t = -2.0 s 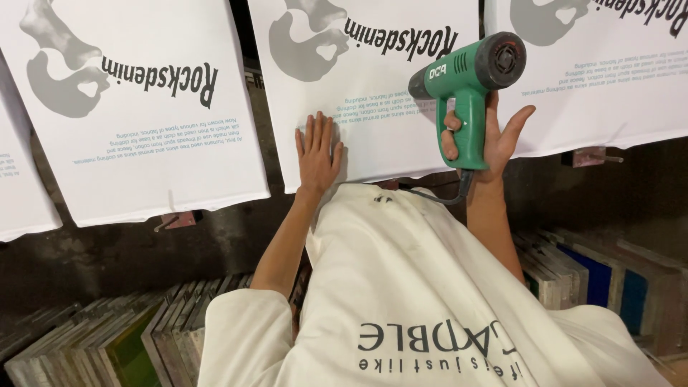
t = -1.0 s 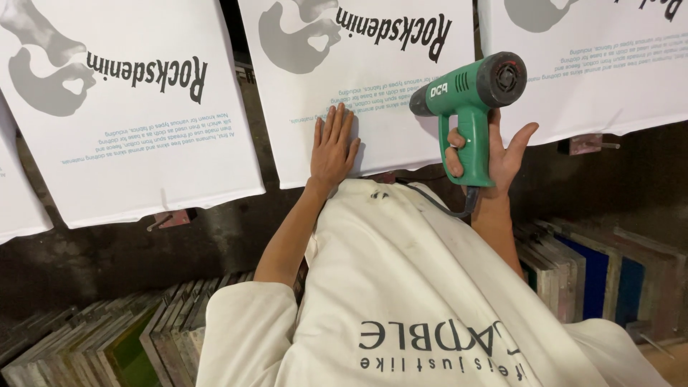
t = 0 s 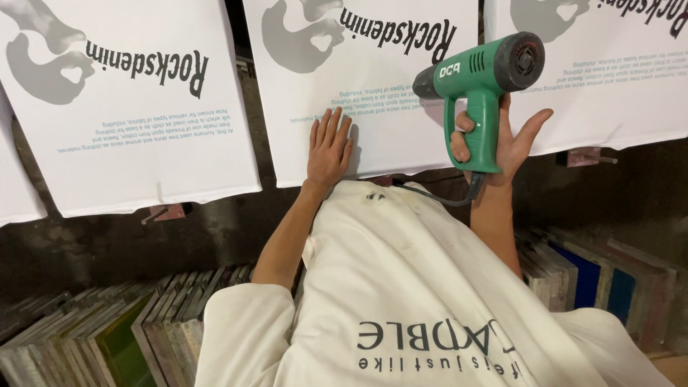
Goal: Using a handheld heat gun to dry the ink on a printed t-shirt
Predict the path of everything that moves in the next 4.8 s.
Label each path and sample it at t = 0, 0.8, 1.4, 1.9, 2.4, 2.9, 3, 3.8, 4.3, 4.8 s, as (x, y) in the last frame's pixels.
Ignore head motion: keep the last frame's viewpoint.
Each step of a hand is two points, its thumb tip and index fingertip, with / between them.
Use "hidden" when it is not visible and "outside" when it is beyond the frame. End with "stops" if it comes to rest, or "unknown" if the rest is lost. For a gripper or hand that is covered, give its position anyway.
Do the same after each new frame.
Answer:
green heat gun: (479, 84) (497, 80) (492, 98) (471, 105) (485, 111) (498, 87) (498, 83) (504, 95) (512, 103) (524, 78)
right hand: (553, 119)/(500, 76) (563, 109)/(518, 66) (561, 132)/(512, 87) (544, 139)/(491, 98) (554, 145)/(505, 103) (565, 121)/(516, 78) (565, 113)/(518, 71) (576, 129)/(525, 86) (579, 135)/(530, 96) (591, 109)/(540, 70)

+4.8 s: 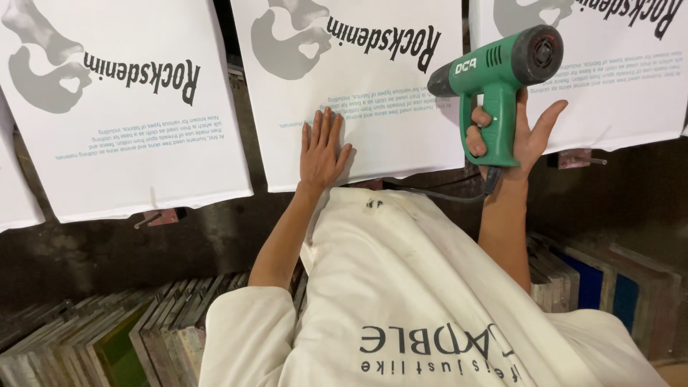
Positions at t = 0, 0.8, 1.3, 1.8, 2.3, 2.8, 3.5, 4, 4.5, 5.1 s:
green heat gun: (497, 78) (528, 77) (527, 101) (514, 110) (482, 111) (519, 109) (519, 83) (508, 87) (511, 104) (499, 93)
left hand: (349, 144)/(338, 114) (352, 144)/(340, 115) (352, 145)/(340, 115) (352, 146)/(342, 117) (352, 145)/(342, 117) (350, 145)/(340, 115) (347, 144)/(352, 128) (363, 151)/(359, 123) stops
right hand: (562, 107)/(513, 70) (594, 111)/(550, 75) (593, 134)/(545, 95) (580, 144)/(533, 112) (552, 146)/(502, 106) (581, 146)/(543, 115) (581, 119)/(536, 81) (578, 124)/(529, 96) (581, 142)/(532, 110) (563, 125)/(519, 94)

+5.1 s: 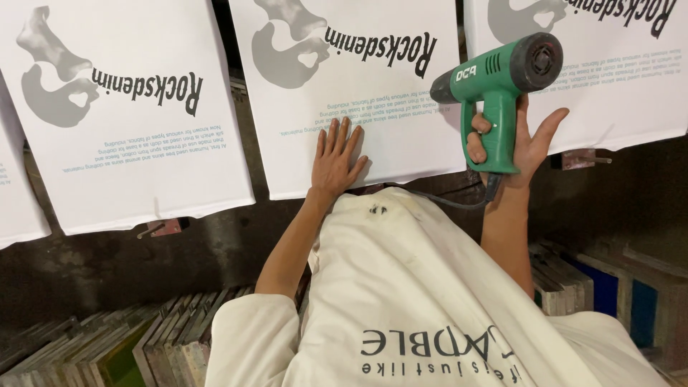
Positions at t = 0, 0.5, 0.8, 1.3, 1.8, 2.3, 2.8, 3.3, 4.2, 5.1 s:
green heat gun: (497, 86) (504, 102) (486, 106) (481, 89) (464, 89) (454, 108) (452, 87) (427, 111) (418, 90) (392, 109)
left hand: (366, 156)/(358, 126) (364, 154)/(352, 124) (363, 154)/(351, 123) (362, 151)/(348, 122) (360, 152)/(350, 122) (358, 151)/(347, 122) (349, 150)/(341, 124) (309, 121)/(294, 96) (295, 99)/(278, 76) (302, 128)/(280, 106)
right hand: (564, 115)/(517, 86) (572, 134)/(523, 96) (559, 134)/(507, 110) (553, 117)/(497, 78) (536, 114)/(484, 79) (529, 133)/(474, 101) (521, 115)/(472, 79) (494, 133)/(445, 100) (483, 117)/(437, 79) (456, 131)/(411, 100)

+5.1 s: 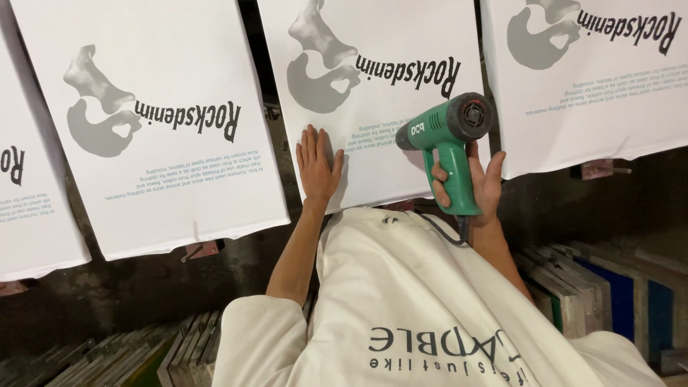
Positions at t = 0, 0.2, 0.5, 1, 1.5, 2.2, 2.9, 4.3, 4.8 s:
green heat gun: (445, 134) (440, 131) (441, 118) (402, 125) (352, 135) (405, 125) (457, 125) (423, 164) (316, 170)
left hand: (342, 150)/(322, 131) (341, 148)/(312, 130) (343, 148)/(311, 129) (317, 147)/(302, 129) (290, 165)/(268, 151) (356, 172)/(346, 150) (382, 168)/(378, 143) (365, 191)/(359, 174) (315, 197)/(325, 212)
right hand: (510, 154)/(462, 126) (504, 149)/(455, 120) (500, 135)/(455, 106) (467, 133)/(418, 112) (412, 131)/(364, 121) (470, 129)/(418, 112) (522, 135)/(464, 114) (481, 185)/(440, 156) (346, 196)/(320, 170)

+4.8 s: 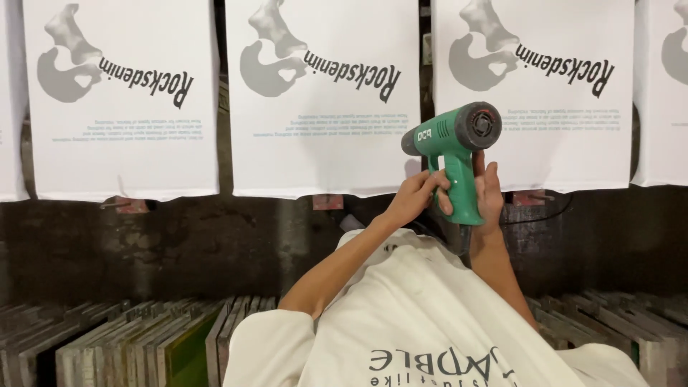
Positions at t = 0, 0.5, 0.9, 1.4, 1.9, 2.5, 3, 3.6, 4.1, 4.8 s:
green heat gun: (453, 143) (400, 141) (397, 143) (411, 126) (392, 116) (410, 117) (412, 128) (414, 140) (400, 136) (413, 118)
left hand: (437, 173)/(440, 189) (397, 171)/(394, 185) (382, 172)/(382, 182) (337, 173)/(337, 168) (300, 182)/(292, 163) (307, 179)/(300, 159) (309, 178)/(302, 159) stops
right hand: (496, 164)/(471, 138) (418, 185)/(421, 135) (406, 133)/(404, 123) (382, 117)/(432, 108) (371, 115)/(404, 100) (386, 116)/(423, 102) (391, 128)/(427, 115) (395, 140)/(427, 128) (383, 138)/(412, 123) (392, 113)/(430, 105)

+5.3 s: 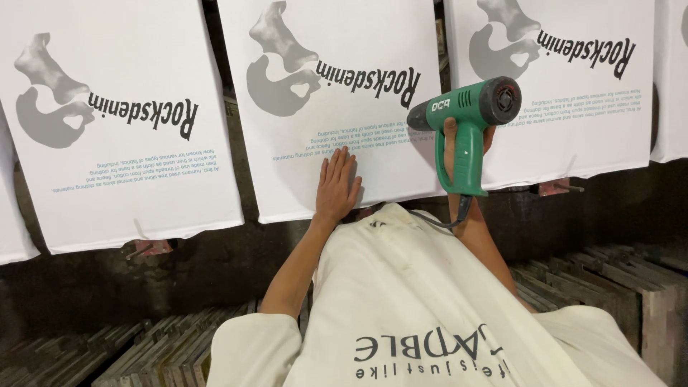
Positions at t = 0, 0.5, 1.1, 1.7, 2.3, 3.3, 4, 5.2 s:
green heat gun: (467, 116) (470, 124) (486, 137) (460, 140) (474, 136) (462, 119) (458, 129) (440, 125)
left hand: (361, 177)/(354, 156) (361, 178)/(354, 158) (360, 178)/(355, 159) (358, 178)/(353, 158) (358, 178)/(352, 159) (358, 177)/(353, 158) (358, 178)/(352, 159) (337, 172)/(331, 152)
right hand: (444, 114)/(479, 105) (449, 123)/(486, 111) (464, 134)/(506, 123) (442, 142)/(481, 128) (453, 134)/(495, 121) (439, 118)/(476, 108) (436, 126)/(472, 113) (413, 126)/(451, 108)

